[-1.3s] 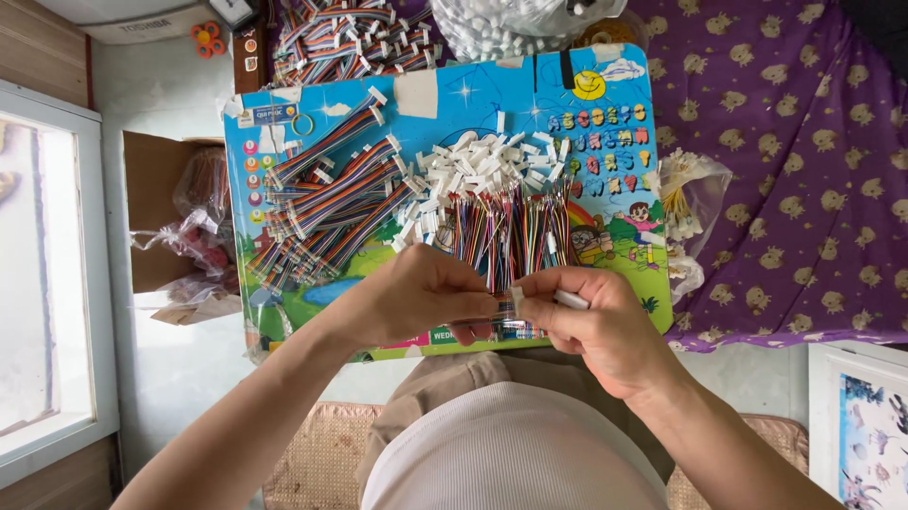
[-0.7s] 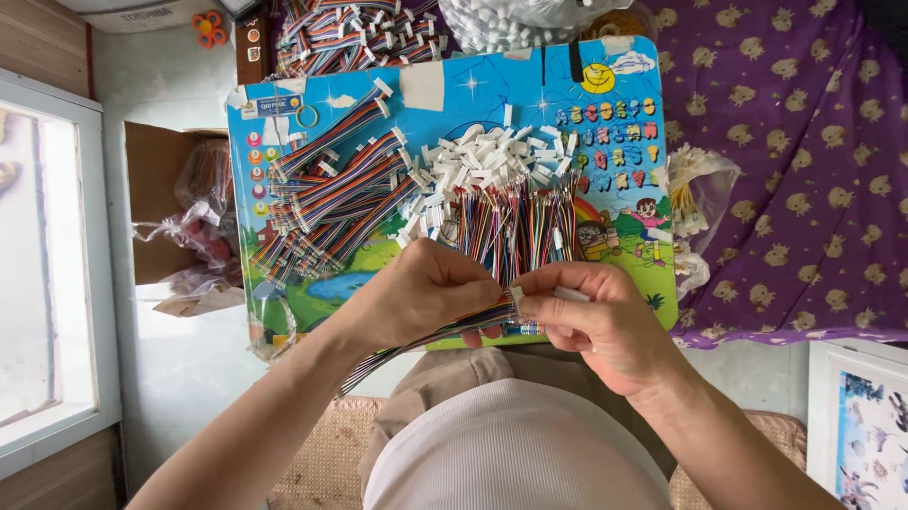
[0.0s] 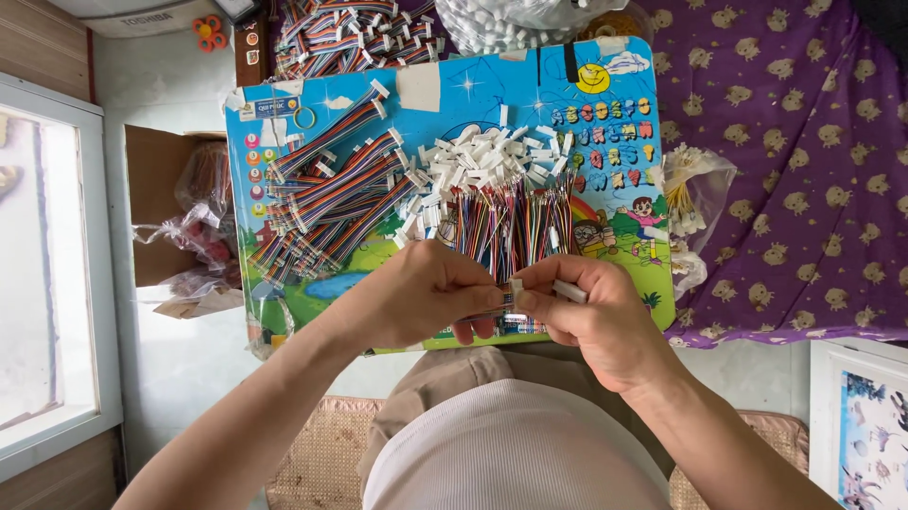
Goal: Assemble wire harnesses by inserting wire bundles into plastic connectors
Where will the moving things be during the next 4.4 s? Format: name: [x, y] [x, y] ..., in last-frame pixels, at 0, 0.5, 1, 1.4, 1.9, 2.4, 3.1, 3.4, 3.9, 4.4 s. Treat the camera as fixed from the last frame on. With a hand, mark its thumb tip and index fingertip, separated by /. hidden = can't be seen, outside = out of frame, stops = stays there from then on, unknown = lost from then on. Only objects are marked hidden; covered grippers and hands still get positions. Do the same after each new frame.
multicolored ribbon wire bundle: [490, 307] [500, 301] [493, 299] [454, 287] [365, 322] [426, 298] [379, 297] [381, 303] [369, 214] [374, 210]
white plastic connector: [516, 290] [513, 295] [506, 295] [526, 275] [519, 283] [528, 269] [524, 271] [515, 269] [434, 197] [378, 147]
white plastic connector: [570, 292] [563, 298] [554, 297] [574, 282] [568, 288] [578, 306] [579, 314] hidden hidden hidden
left hand: [496, 297]/[504, 320] [493, 304]/[500, 317] [486, 298]/[487, 322] [507, 291]/[497, 261] [508, 297]/[498, 306] [514, 308]/[502, 318] [501, 287]/[489, 296] [501, 287]/[502, 294] [407, 181]/[411, 183] [495, 307]/[492, 304]
right hand: [517, 303]/[513, 290] [508, 303]/[505, 293] [508, 305]/[503, 295] [530, 289]/[520, 274] [521, 292]/[509, 278] [532, 271]/[526, 258] [528, 274]/[520, 264] [519, 276]/[510, 264] [503, 304]/[516, 323] [512, 308]/[516, 308]

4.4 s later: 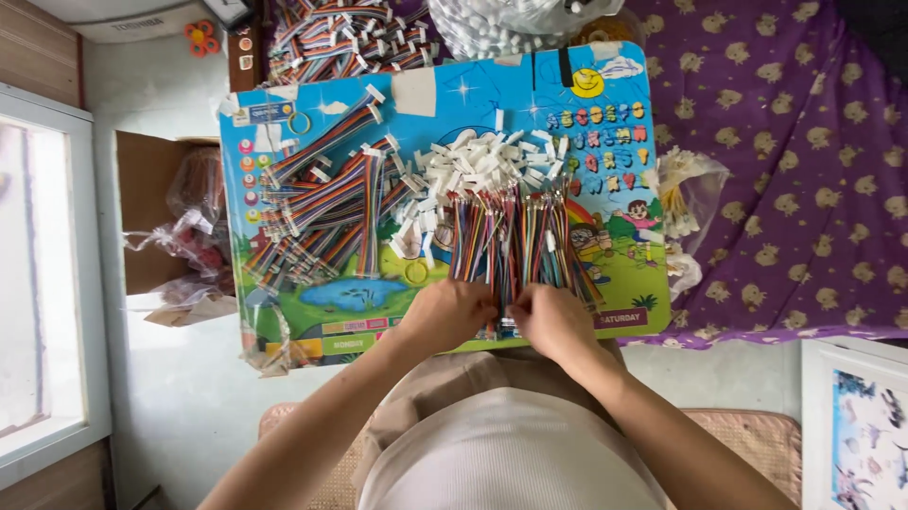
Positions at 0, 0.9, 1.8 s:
multicolored ribbon wire bundle: [504, 262] [544, 237] [512, 245]
left hand: [492, 311]/[489, 308] [521, 281]/[532, 284] [530, 268]/[537, 274]
right hand: [509, 312]/[513, 312] [528, 321]/[527, 344] [517, 327]/[541, 358]

